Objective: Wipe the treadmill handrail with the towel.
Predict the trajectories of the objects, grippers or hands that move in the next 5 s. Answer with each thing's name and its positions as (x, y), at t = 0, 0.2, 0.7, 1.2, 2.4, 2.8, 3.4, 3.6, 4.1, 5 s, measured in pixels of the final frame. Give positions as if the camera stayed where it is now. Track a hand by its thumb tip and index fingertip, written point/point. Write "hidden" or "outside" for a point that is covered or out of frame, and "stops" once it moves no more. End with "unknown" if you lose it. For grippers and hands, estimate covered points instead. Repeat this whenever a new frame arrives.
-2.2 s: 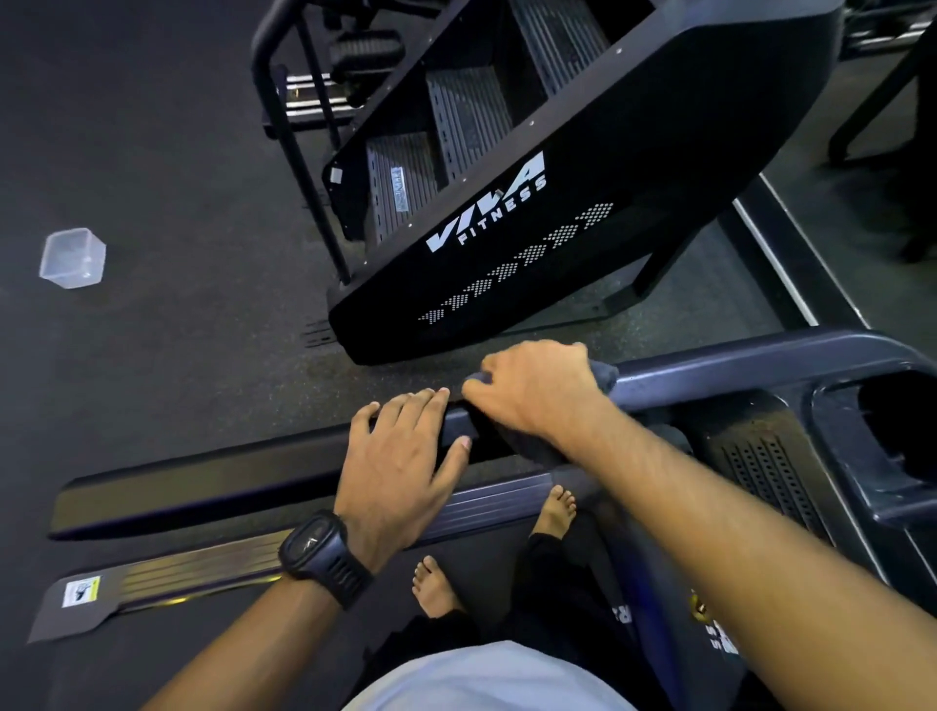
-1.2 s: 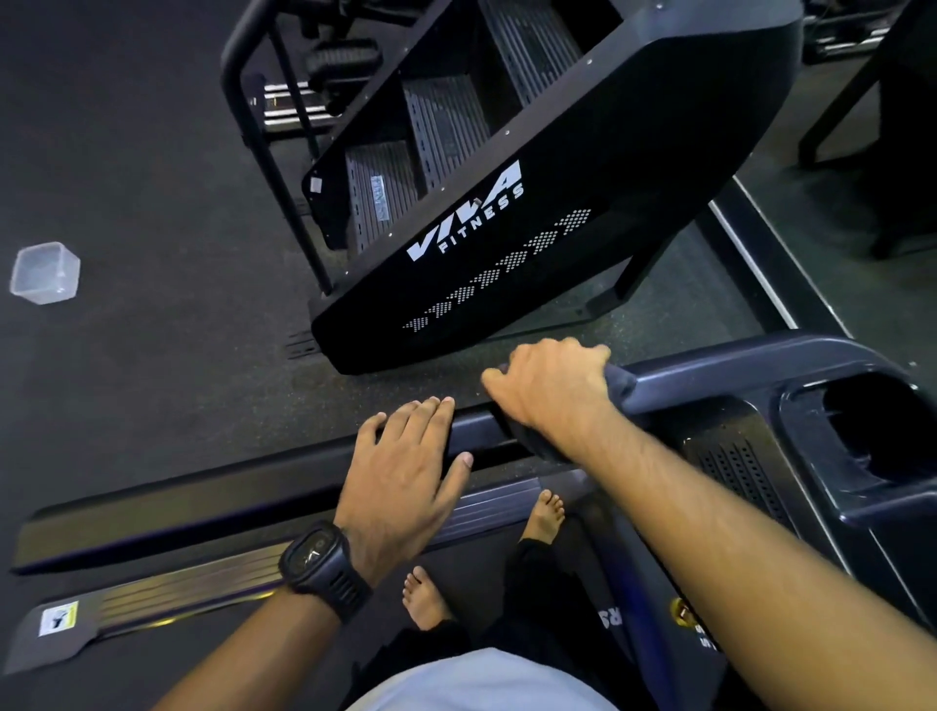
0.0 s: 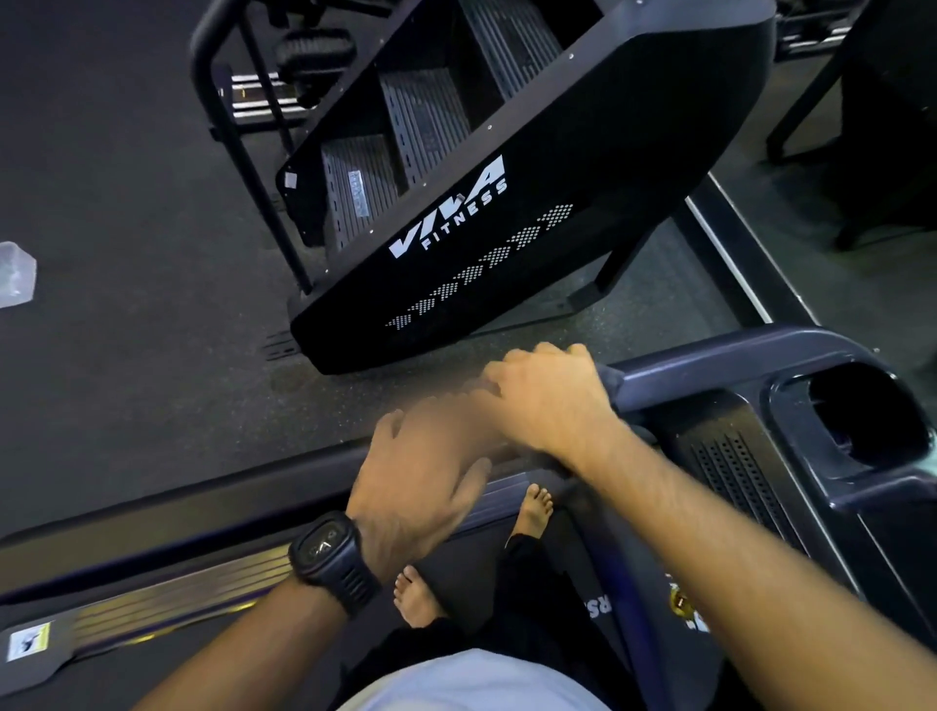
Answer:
dark gray towel: (564, 399) (592, 388) (589, 391) (564, 393) (631, 384) (651, 380) (622, 383) (667, 367) (672, 368) (676, 363)
left hand: (483, 457)/(455, 406) (486, 458)/(459, 403) (502, 455)/(475, 402) (514, 440)/(488, 397) (549, 426)/(530, 379) (561, 428)/(545, 378) (573, 415)/(552, 378) (574, 414)/(554, 374) (604, 405)/(588, 360) (625, 409)/(613, 358)
right hand: (479, 381)/(499, 384) (532, 373)/(558, 374) (521, 387)/(545, 385) (507, 392)/(525, 388) (568, 375)/(582, 363) (590, 368)/(607, 364) (571, 359)/(585, 361) (611, 347)/(633, 351) (615, 355)/(629, 357) (623, 340)/(628, 349)

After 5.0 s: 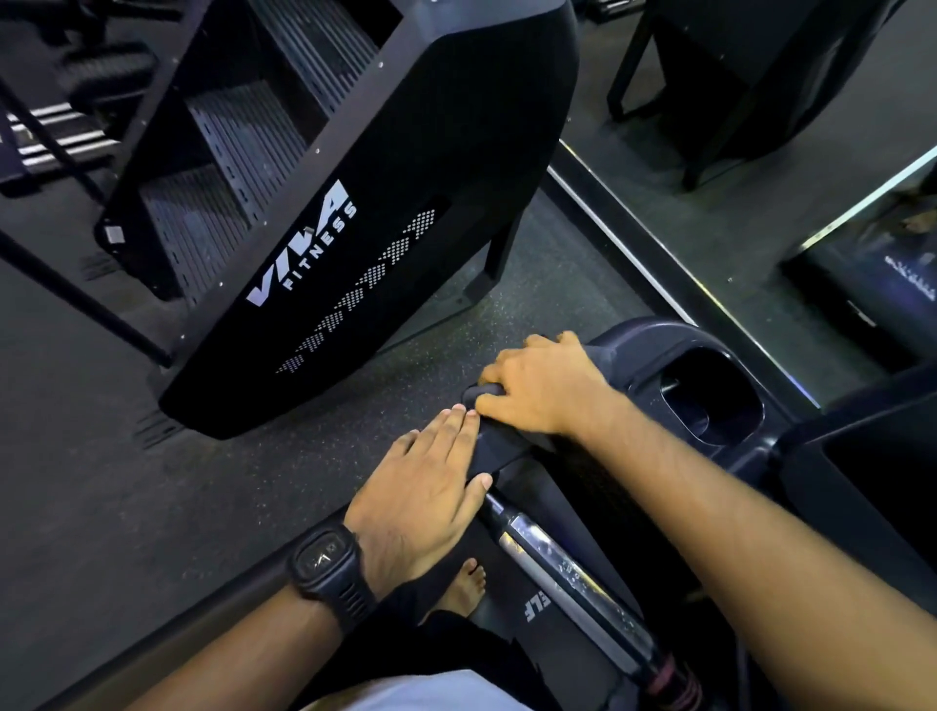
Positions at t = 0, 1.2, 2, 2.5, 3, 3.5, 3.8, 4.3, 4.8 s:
dark gray towel: (536, 393) (550, 391) (579, 378) (608, 353) (658, 336) (661, 344) (679, 340) (631, 382) (641, 378)
left hand: (487, 472)/(473, 407) (516, 446)/(494, 385) (536, 435)/(515, 379) (547, 427)/(535, 368) (558, 421)/(545, 362) (571, 409)/(563, 355) (572, 410)/(564, 355) (559, 412)/(555, 357) (552, 423)/(564, 361)
right hand: (479, 385)/(491, 385) (499, 386)/(513, 384) (520, 370)/(538, 373) (551, 336)/(567, 336) (608, 319)/(630, 314) (605, 333)/(634, 307) (637, 313)/(664, 307) (571, 391)/(602, 345) (593, 372)/(626, 328)

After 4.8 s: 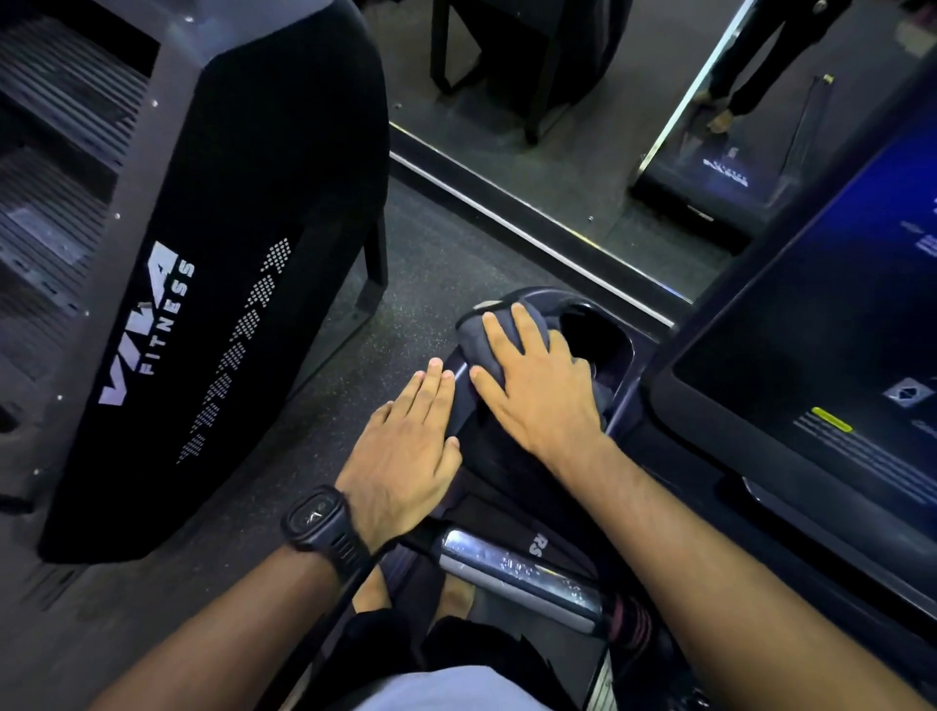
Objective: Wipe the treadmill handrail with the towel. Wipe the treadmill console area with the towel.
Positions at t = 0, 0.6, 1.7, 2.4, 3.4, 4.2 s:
dark gray towel: (521, 358) (541, 389) (562, 352) (564, 367) (634, 340) (635, 339)
left hand: (454, 432)/(446, 367) (457, 429)/(453, 365) (468, 422)/(474, 358) (471, 420)/(481, 355) stops
right hand: (476, 368)/(494, 314) (503, 404)/(524, 347) (570, 321)/(582, 337) (569, 380)/(569, 362) (574, 373)/(580, 353) (571, 374)/(573, 352)

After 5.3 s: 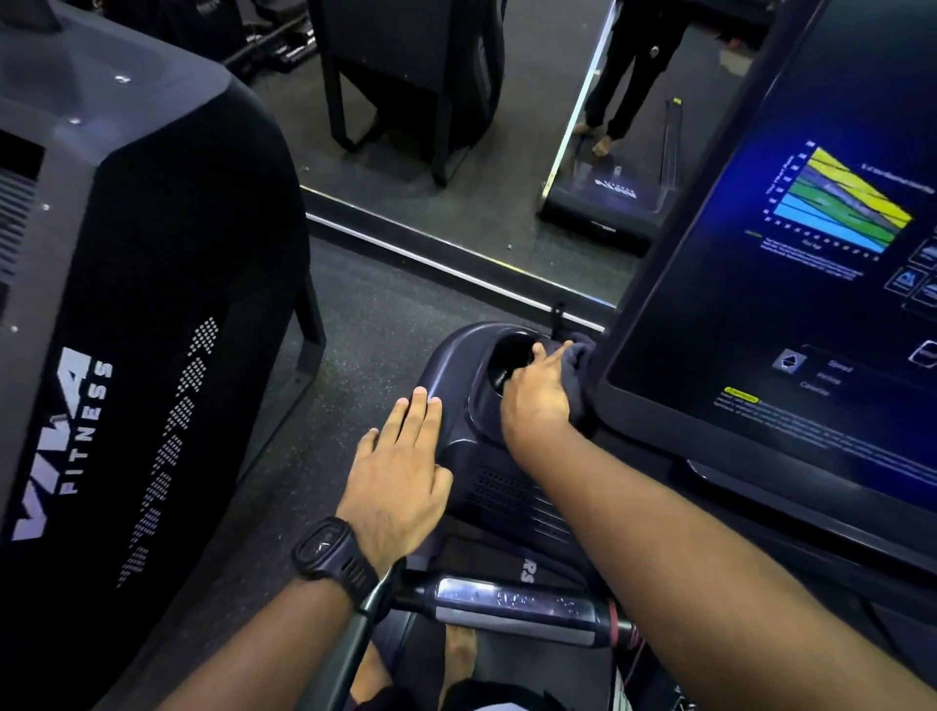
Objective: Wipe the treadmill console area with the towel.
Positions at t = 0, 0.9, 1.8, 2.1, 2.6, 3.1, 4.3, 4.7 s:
dark gray towel: (572, 369) (496, 350) (569, 343) (571, 350) (519, 407) (524, 412) (543, 481) (541, 480)
left hand: (435, 458)/(433, 394) (438, 462)/(436, 395) (436, 458)/(434, 391) (438, 457)/(432, 391) (435, 458)/(426, 397) (434, 460)/(426, 401) (424, 494)/(406, 426) (414, 507)/(405, 433)
right hand: (522, 397)/(522, 364) (490, 370)/(519, 352) (526, 408)/(519, 362) (507, 375)/(510, 340) (513, 429)/(499, 368) (520, 426)/(502, 394) (514, 538)/(471, 477) (506, 533)/(464, 480)

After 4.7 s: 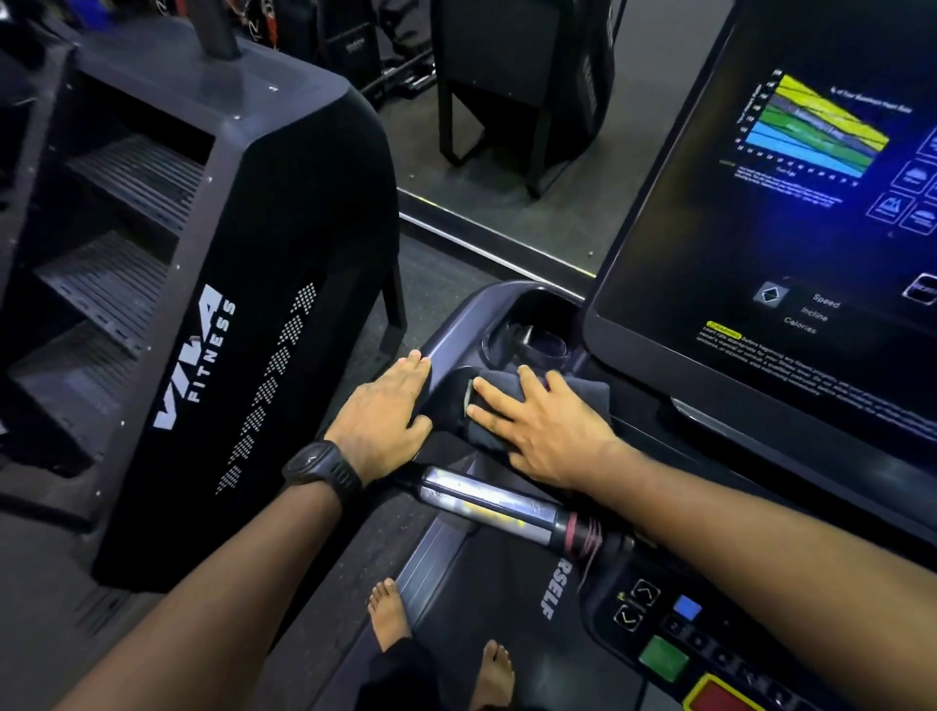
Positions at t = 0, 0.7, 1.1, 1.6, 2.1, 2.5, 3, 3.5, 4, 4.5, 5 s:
dark gray towel: (536, 409) (520, 364) (519, 379) (517, 411) (517, 406) (511, 412) (544, 430) (563, 436) (556, 437) (556, 438) (541, 430)
left hand: (421, 411)/(423, 351) (421, 416)/(424, 353) (422, 416)/(425, 354) (422, 417)/(425, 354) (422, 424)/(424, 354) stops
right hand: (498, 451)/(467, 397) (469, 356)/(501, 313) (477, 396)/(485, 330) (488, 453)/(459, 397) (494, 447)/(457, 406) (485, 439)/(445, 409) (514, 458)/(476, 425) (529, 465)/(489, 441) (532, 476)/(487, 445) (530, 473)/(485, 450) (519, 467)/(480, 464)

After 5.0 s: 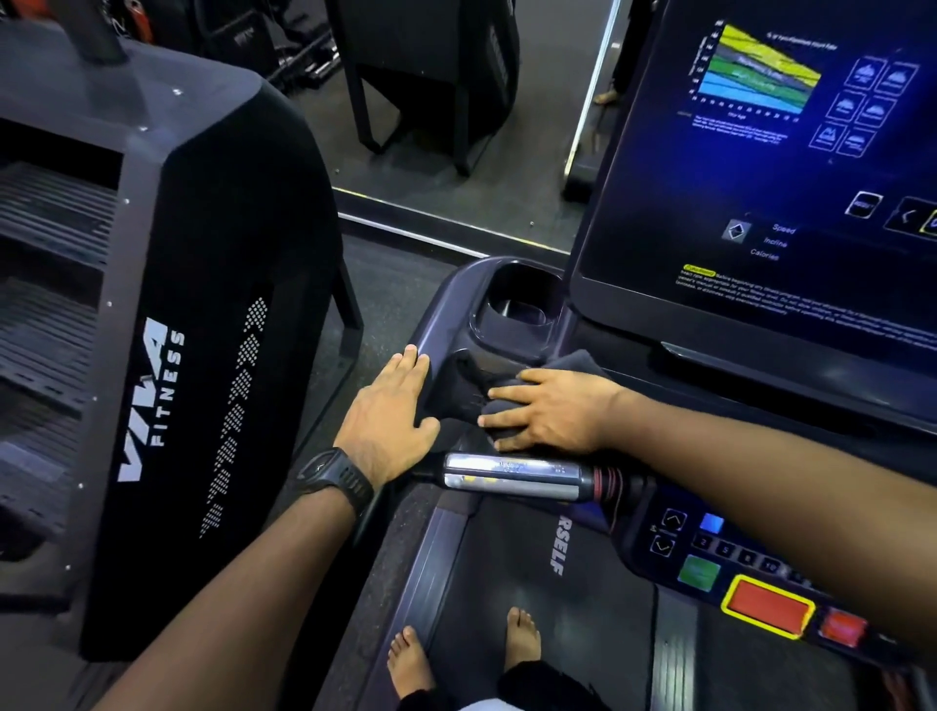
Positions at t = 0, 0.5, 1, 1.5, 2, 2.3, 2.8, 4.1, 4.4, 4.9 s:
dark gray towel: (542, 396) (520, 387) (517, 383) (555, 388) (533, 388) (516, 366) (510, 351) (435, 414) (445, 453) (475, 461)
left hand: (427, 414)/(420, 348) (427, 415)/(419, 348) (433, 421)/(420, 349) (432, 420)/(425, 350) (433, 421)/(428, 352) (430, 422)/(424, 353) (424, 433)/(419, 359) (400, 493)/(393, 398) (400, 493)/(398, 398) (404, 494)/(393, 404)
right hand: (529, 434)/(490, 440) (501, 421)/(458, 419) (504, 424)/(455, 397) (538, 417)/(489, 404) (507, 417)/(466, 377) (489, 397)/(454, 349) (483, 372)/(462, 322) (429, 378)/(455, 379) (417, 426)/(434, 431) (429, 455)/(453, 420)

